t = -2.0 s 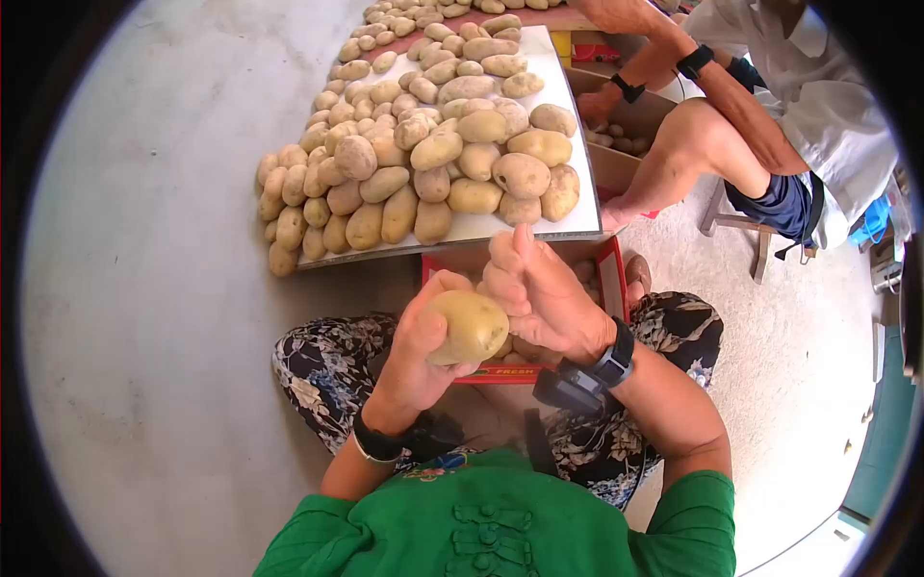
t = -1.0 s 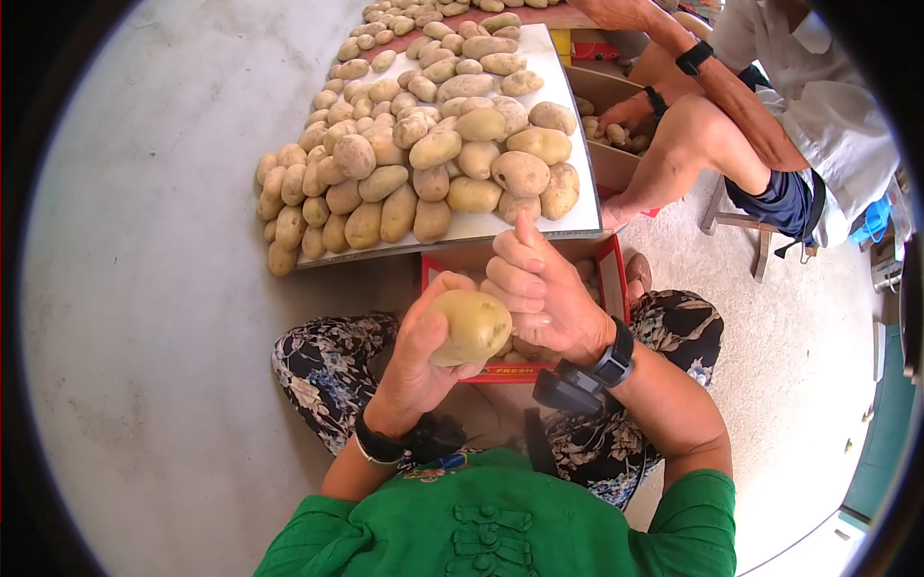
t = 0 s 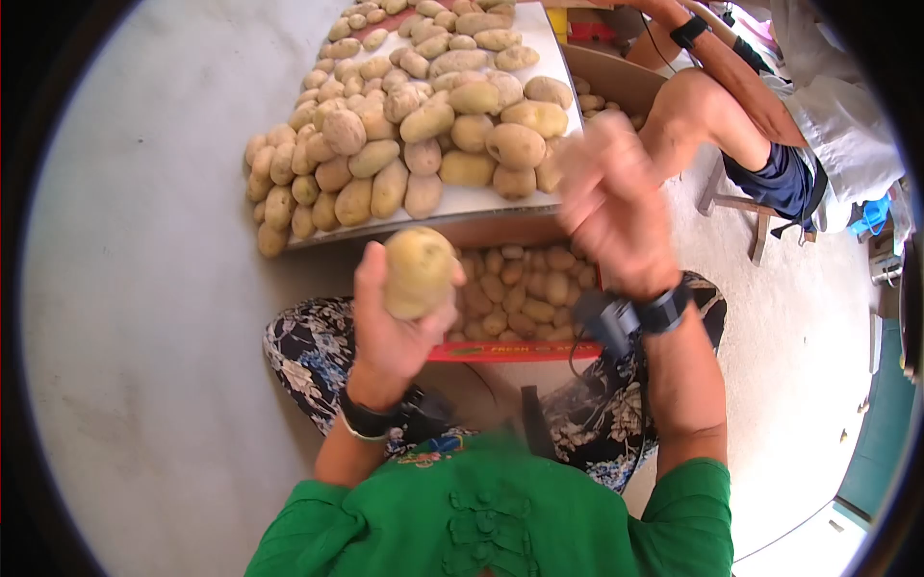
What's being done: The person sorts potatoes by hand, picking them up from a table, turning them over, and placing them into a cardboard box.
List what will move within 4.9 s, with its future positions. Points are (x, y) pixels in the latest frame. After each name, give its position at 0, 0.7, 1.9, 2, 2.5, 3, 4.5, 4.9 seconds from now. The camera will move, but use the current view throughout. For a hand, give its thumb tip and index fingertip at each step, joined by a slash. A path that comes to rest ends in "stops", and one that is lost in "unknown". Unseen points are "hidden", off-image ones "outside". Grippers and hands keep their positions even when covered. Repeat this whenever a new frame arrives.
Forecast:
large smooth yellow potato: (419, 271) (425, 240) (444, 254) (444, 253) (442, 265) (442, 259) (430, 258) (518, 220)
left hand: (363, 242)/(432, 247) (401, 255)/(411, 219) (440, 274)/(455, 247) (438, 271)/(455, 246) (408, 250)/(456, 242) (456, 269)/(453, 244) (401, 244)/(419, 223) (530, 316)/(550, 253)
right hand: (619, 153)/(611, 151) (446, 328)/(415, 274) (452, 321)/(421, 279) (452, 320)/(421, 277) (451, 329)/(421, 291) (466, 285)/(433, 246) (488, 237)/(435, 246) (556, 181)/(503, 192)

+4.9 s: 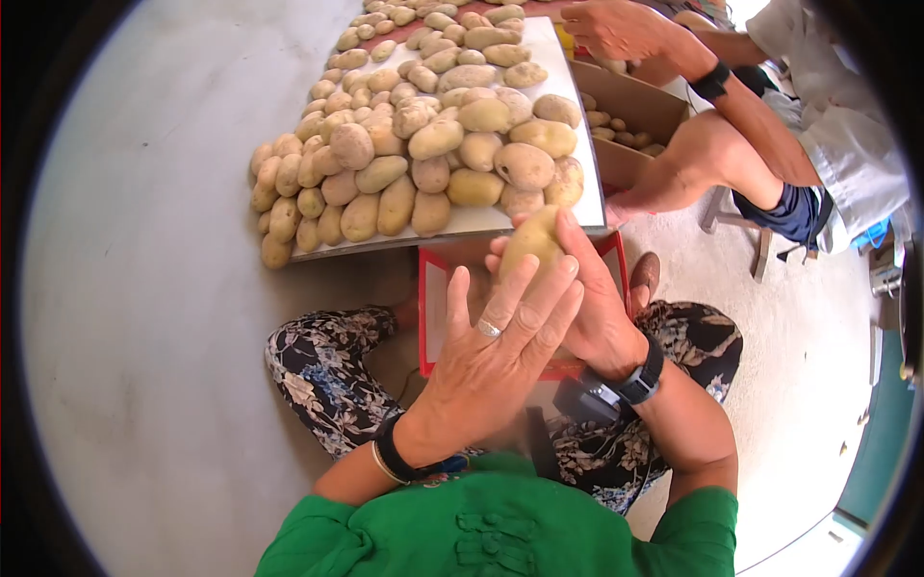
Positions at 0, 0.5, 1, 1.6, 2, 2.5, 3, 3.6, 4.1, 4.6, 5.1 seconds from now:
large smooth yellow potato: (531, 248) (532, 260) (530, 263) (518, 258) (607, 220) (623, 253) (504, 310) stops
left hand: (540, 344)/(564, 283) (559, 350)/(599, 310) (557, 348)/(601, 306) unknown
right hand: (571, 210)/(516, 218) (554, 235)/(507, 238) (557, 240)/(511, 252) (542, 252)/(500, 242) (643, 167)/(594, 181) (636, 190)/(615, 209) (495, 264)/(490, 264) (502, 318)/(496, 289) (498, 314)/(501, 304) (499, 322)/(505, 310) (555, 212)/(547, 205)

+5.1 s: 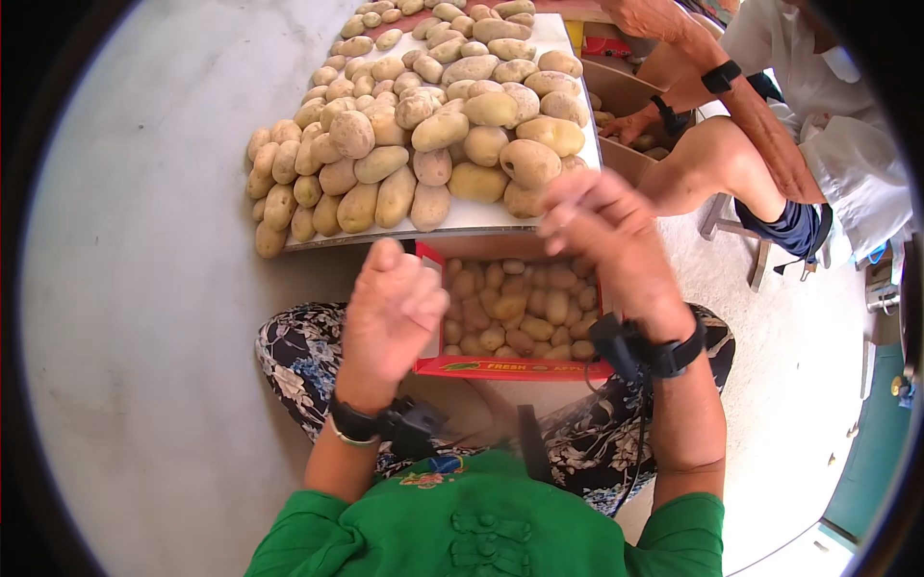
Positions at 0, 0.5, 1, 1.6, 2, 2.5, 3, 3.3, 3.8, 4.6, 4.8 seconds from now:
tan oval potato with a dark spot: (530, 162) (530, 162) (526, 157) (615, 124) (663, 145) (683, 143) (695, 150) (707, 159) (659, 136) (601, 147) (607, 140)
left hand: (396, 275)/(386, 269) (238, 270)/(227, 246) (309, 235)/(310, 229) (323, 215)/(327, 234) (324, 205)/(327, 226) (299, 209)/(301, 234) (299, 207)/(290, 234) (297, 208)/(288, 207) (300, 221)/(300, 220) (280, 248)/(279, 248) (298, 244)/(298, 235)
right hand: (560, 211)/(552, 203) (598, 134)/(594, 126) (529, 183)/(526, 132) (646, 100)/(613, 80) (703, 111)/(676, 101) (725, 115)/(699, 100) (746, 122)/(712, 101) (762, 136)/(724, 112) (711, 107)/(671, 89) (643, 99)/(603, 95) (656, 111)/(614, 99)

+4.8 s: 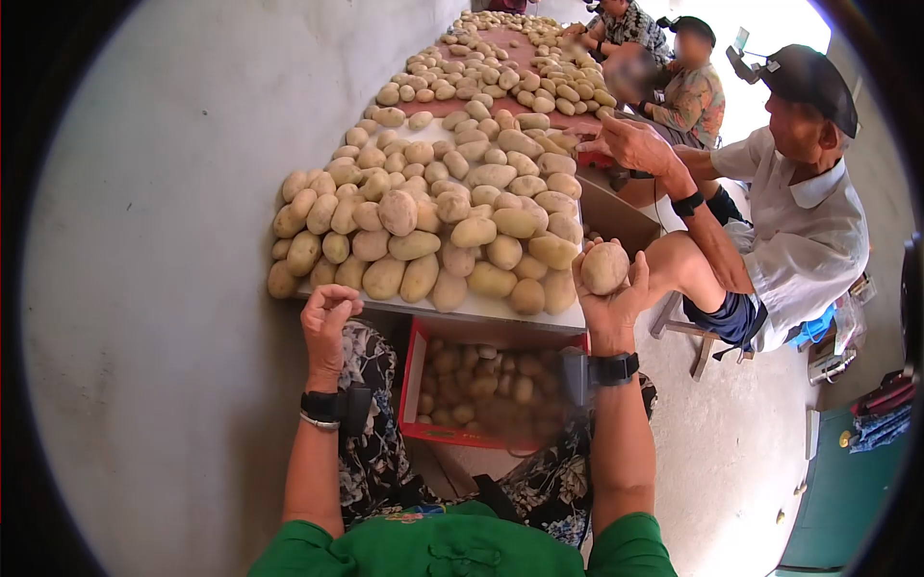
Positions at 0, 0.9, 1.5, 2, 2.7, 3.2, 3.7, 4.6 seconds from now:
tan oval potato with a dark spot: (603, 268) (421, 299) (334, 293) (325, 291) (329, 290) (337, 293) (316, 297) (316, 305)
pale rough-skinned potato: (397, 212) (397, 212) (397, 212) (392, 193) (613, 280) (641, 307) (653, 317) (632, 300)
left hand: (348, 302)/(349, 294) (400, 283)/(429, 287) (307, 279)/(343, 282) (300, 276)/(332, 282) (306, 273)/(346, 272) (314, 275)/(356, 273) (295, 281)/(334, 274) (294, 287)/(327, 279)
right hand: (642, 253)/(615, 240) (449, 288)/(442, 268) (390, 243)/(396, 213) (386, 229)/(385, 197) (636, 249)/(620, 243) (664, 287)/(653, 278) (675, 297)/(665, 289) (660, 280)/(651, 274)

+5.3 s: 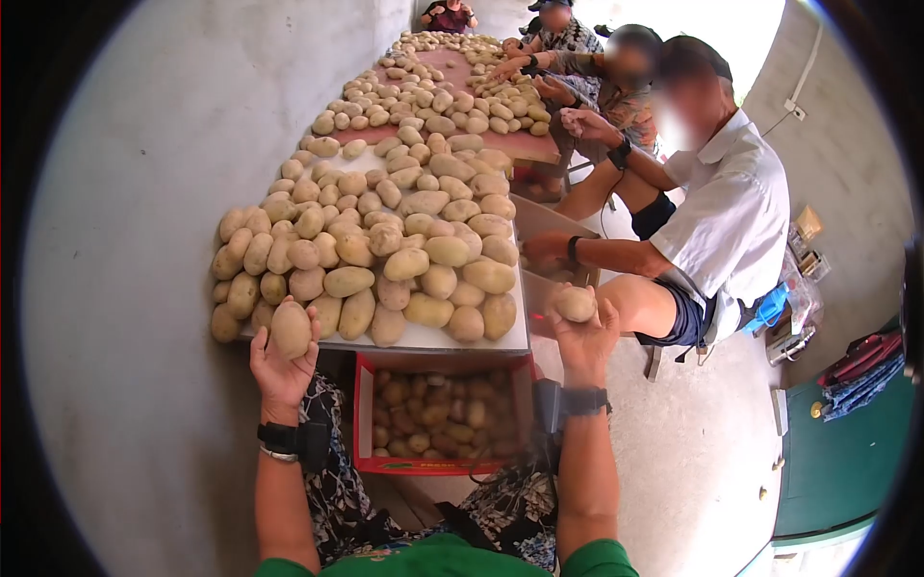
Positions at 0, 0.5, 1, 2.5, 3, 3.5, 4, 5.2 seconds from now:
tan oval potato with a dark spot: (290, 329) (295, 321) (287, 328) (281, 325) (271, 340) (296, 316) (272, 341) (278, 341)
pale rough-skinned potato: (575, 303) (585, 294) (564, 312) (559, 277) (567, 306) (567, 278) (572, 311) (578, 311)
left hand: (260, 327)/(290, 299) (271, 322)/(296, 298) (263, 324)/(291, 301) (261, 325)/(282, 300) (248, 325)/(278, 310) (273, 325)/(293, 300) (246, 324)/(278, 310) (253, 325)/(278, 313)
right hand: (607, 300)/(591, 288) (607, 296)/(583, 266) (593, 290)/(573, 286) (584, 293)/(572, 265) (606, 294)/(580, 287) (584, 298)/(575, 269) (604, 291)/(578, 278) (614, 293)/(588, 281)

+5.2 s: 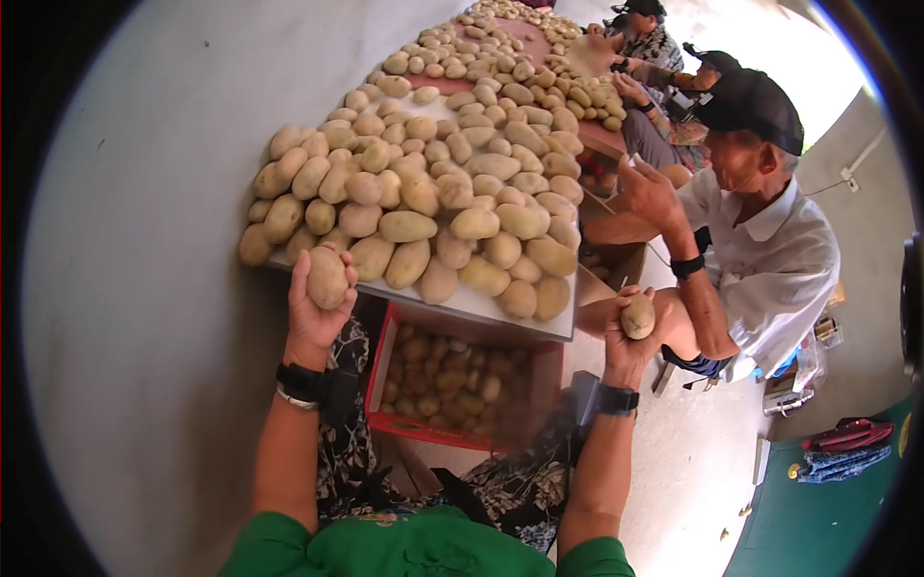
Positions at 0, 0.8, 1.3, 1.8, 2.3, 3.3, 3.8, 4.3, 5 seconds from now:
tan oval potato with a dark spot: (326, 277) (304, 265) (303, 267) (311, 266) (324, 266) (405, 384) stops
pale rough-skinned potato: (637, 314) (636, 332) (630, 327) (607, 331) (593, 341) (592, 339) (579, 344) hidden hidden
left hand: (298, 253)/(329, 246) (291, 257)/(321, 251) (293, 258)/(328, 253) (301, 254)/(331, 249) (306, 255)/(336, 249) (304, 248)/(356, 236) (297, 249)/(352, 238) (301, 251)/(351, 239) (310, 254)/(341, 247)
right hand: (672, 307)/(650, 288) (659, 314)/(648, 311) (654, 309)/(644, 307) (615, 309)/(616, 306) (601, 322)/(597, 314) (603, 316)/(599, 311) (587, 315)/(583, 319) (602, 301)/(599, 304) (493, 248)/(507, 208)

